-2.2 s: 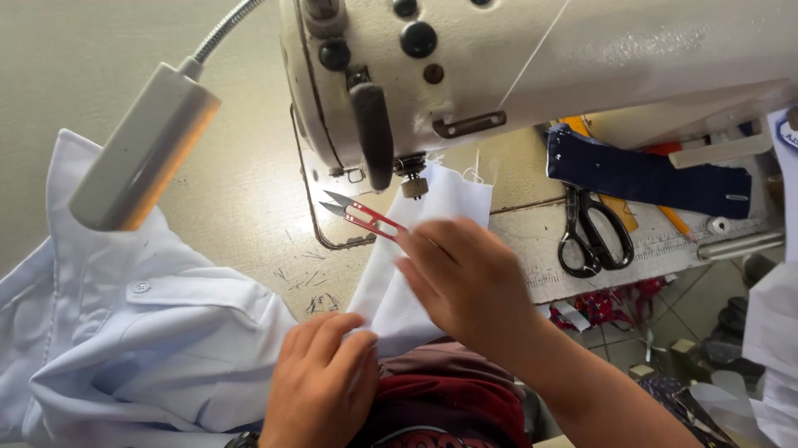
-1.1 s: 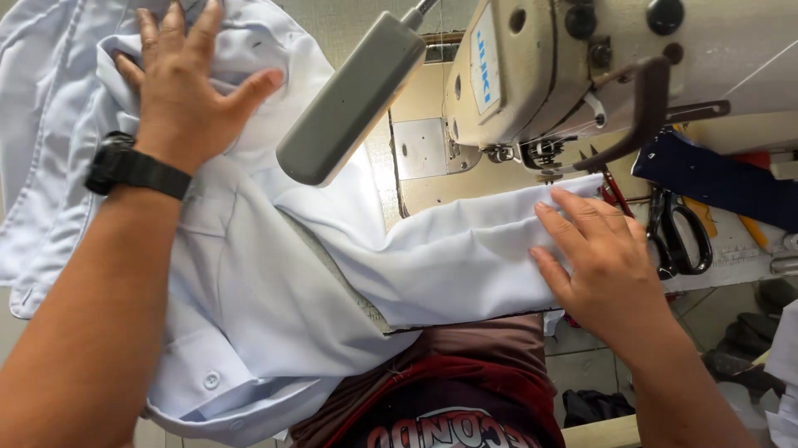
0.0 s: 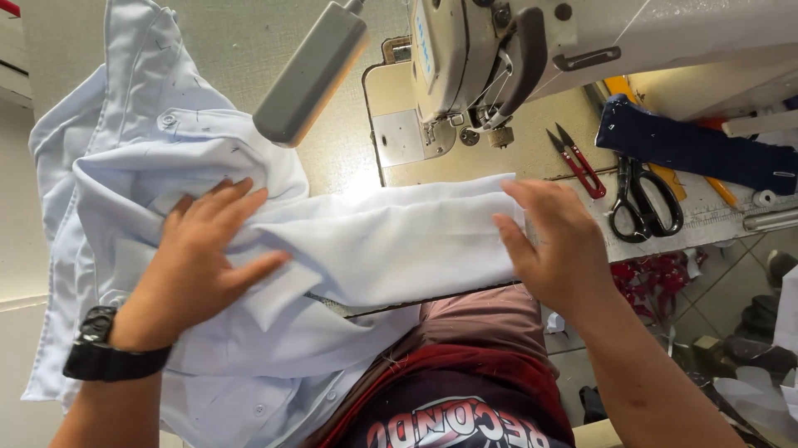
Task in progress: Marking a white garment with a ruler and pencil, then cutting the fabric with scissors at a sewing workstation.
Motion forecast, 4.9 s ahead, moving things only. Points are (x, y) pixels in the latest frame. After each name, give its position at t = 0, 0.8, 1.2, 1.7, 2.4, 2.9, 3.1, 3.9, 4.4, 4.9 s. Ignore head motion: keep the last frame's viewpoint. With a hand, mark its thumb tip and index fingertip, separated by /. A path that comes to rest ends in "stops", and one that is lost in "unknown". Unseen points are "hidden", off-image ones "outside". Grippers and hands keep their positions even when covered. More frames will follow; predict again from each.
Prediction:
white long-sleeved shirt: (237, 243) (146, 259) (186, 228) (208, 244) (219, 244) stops
large black scissors: (633, 184) (633, 184) (633, 184) (633, 184) (633, 184) (628, 189) (620, 212) (502, 301) (498, 297) (546, 248)
left hand: (268, 250)/(251, 185) outside (278, 269)/(268, 242) (399, 309)/(393, 255) (439, 211)/(443, 186) (455, 235)/(456, 210) (459, 236)/(452, 206) (464, 230)/(452, 197) (462, 227)/(444, 192) (434, 226)/(422, 197)
right hand: (502, 219)/(509, 183) (494, 285)/(498, 274) (498, 264)/(497, 238) (562, 252)/(564, 227) (631, 212)/(643, 185) (630, 231)/(640, 185) (618, 276)/(629, 217) (486, 369)/(521, 313) (477, 363)/(516, 312) (536, 311)/(551, 268)

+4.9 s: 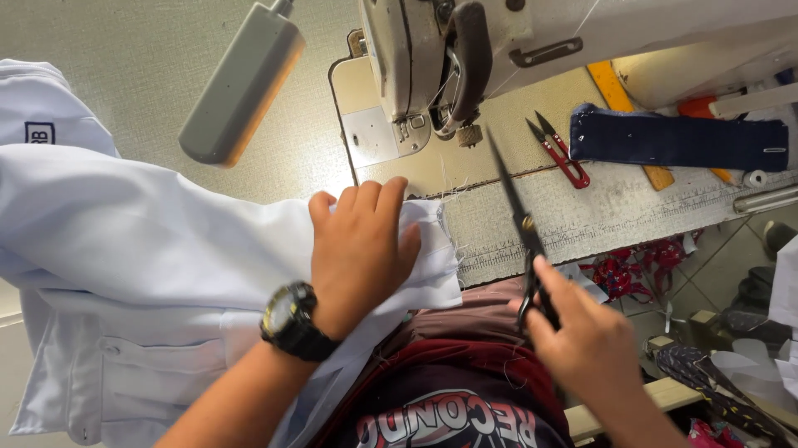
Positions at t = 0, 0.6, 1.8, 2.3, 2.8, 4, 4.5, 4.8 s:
white long-sleeved shirt: (168, 268) (180, 269) (163, 259) (164, 259) (150, 272) stops
large black scissors: (532, 243) (553, 188) stops
left hand: (414, 228)/(399, 199) (395, 232)/(362, 225) (296, 224)/(283, 231) (357, 223)/(369, 200) (357, 239)/(353, 205) (345, 252)/(315, 202) stops
right hand: (524, 309)/(537, 264) (438, 284)/(442, 228) (416, 249)/(420, 212) (412, 249)/(421, 212) (405, 248)/(399, 197) (397, 294)/(397, 250) (656, 127)/(656, 131) (604, 92)/(603, 94)

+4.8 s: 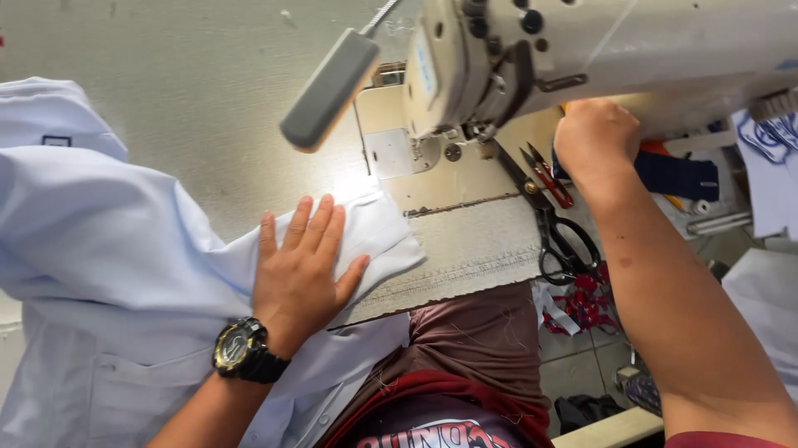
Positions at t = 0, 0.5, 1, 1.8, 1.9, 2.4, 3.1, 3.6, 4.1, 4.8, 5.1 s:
white long-sleeved shirt: (156, 280) (156, 280) (156, 280) (156, 280) (159, 275) (157, 280) (160, 270) (156, 275) (154, 262) stops
yellow-orange ruler: hidden hidden hidden (662, 206) (614, 200) (432, 291) (426, 271) (421, 294) (420, 295) (197, 309) (312, 291)
navy fabric cuff: (642, 168) (579, 145) stops
left hand: (365, 257)/(342, 209) (365, 250)/(344, 204) (371, 238)/(360, 205) (365, 196)/(352, 198) (365, 196)/(353, 202) (373, 207)/(362, 217) (354, 215)/(338, 223) (334, 247)/(324, 254) (346, 242)/(351, 234) (251, 307)/(274, 299) (335, 293)/(332, 283)
right hand: (581, 130)/(579, 132) (553, 114)/(545, 122) (547, 117)/(538, 128) (572, 153)/(569, 149) (577, 190)/(577, 151) (438, 280)/(415, 254) (446, 255)/(403, 232) (429, 282)/(400, 252) (432, 288)/(400, 252) (398, 315)/(400, 270) (405, 244)/(408, 222)

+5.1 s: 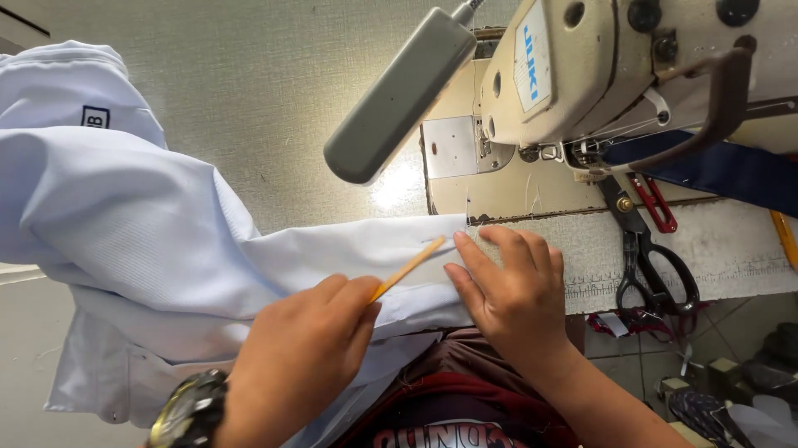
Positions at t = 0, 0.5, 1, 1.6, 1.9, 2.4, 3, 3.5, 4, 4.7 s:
yellow-orange ruler: (343, 317) (357, 291) (369, 284) (278, 258) (279, 265) (299, 262) (278, 268) (253, 268) (279, 251) (276, 255)
left hand: (369, 317)/(367, 303) (407, 264)/(409, 268) (422, 257)/(417, 261) (334, 238)/(310, 258) (340, 246)/(309, 257) (369, 241)/(332, 256) (368, 237)/(312, 243) (381, 262)/(368, 202) (370, 234)/(371, 206) (367, 235)/(366, 209)
right hand: (454, 265)/(461, 239) (457, 285)/(470, 261) (464, 269)/(470, 252) (433, 267)/(436, 241) (433, 269)/(436, 242) (429, 270)/(431, 242) (417, 275)/(425, 248) stops

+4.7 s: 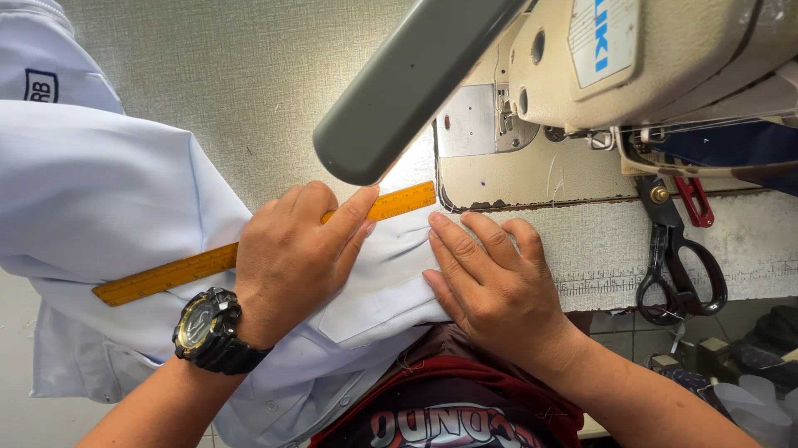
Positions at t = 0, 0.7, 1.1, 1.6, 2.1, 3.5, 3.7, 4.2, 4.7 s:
yellow-orange ruler: (267, 244) (275, 241) (269, 249) (267, 241) (260, 245) (258, 242) (269, 237) (264, 218) (219, 252)
yellow pencil: outside outside outside outside (564, 349) (396, 283) (393, 286) (480, 354) (455, 313)
left hand: (370, 222)/(369, 192) (376, 218)/(380, 188) (372, 214)/(378, 188) (375, 215)/(377, 187) (367, 208)/(365, 190) (364, 214)/(357, 194) (387, 210)/(347, 191) (383, 180)/(341, 160) (346, 186)/(314, 177)
right hand: (425, 268)/(432, 237) (431, 266)/(438, 234) (608, 260)/(619, 236) outside (519, 313)/(516, 304) (389, 251)/(392, 251) (385, 252)/(390, 252) (466, 306)/(473, 290) (445, 279)/(430, 263)

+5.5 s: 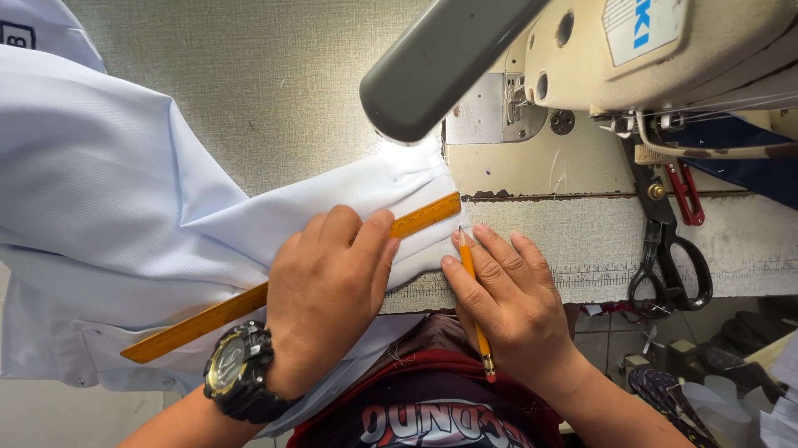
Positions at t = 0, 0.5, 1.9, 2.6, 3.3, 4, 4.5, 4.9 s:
yellow-orange ruler: (295, 277) (298, 271) (294, 272) (310, 302) (308, 296) (306, 310) (309, 303) (312, 301)
yellow pencil: (475, 305) (482, 308) (506, 356) (474, 336) (480, 334) (479, 336) (486, 347) (474, 353)
left hand: (394, 240)/(384, 220) (394, 236)/(385, 218) (366, 239)/(380, 221) (405, 275)/(408, 257) (409, 267)/(402, 260) (405, 276)/(408, 252) (408, 274)/(407, 254) (400, 275)/(404, 258)
right hand: (455, 281)/(446, 263) (456, 283)/(448, 262) (459, 312)/(453, 292) (452, 310)/(439, 286) (468, 318)/(450, 294) (466, 323)/(448, 297) (468, 331)/(453, 304) (448, 320)/(443, 300)

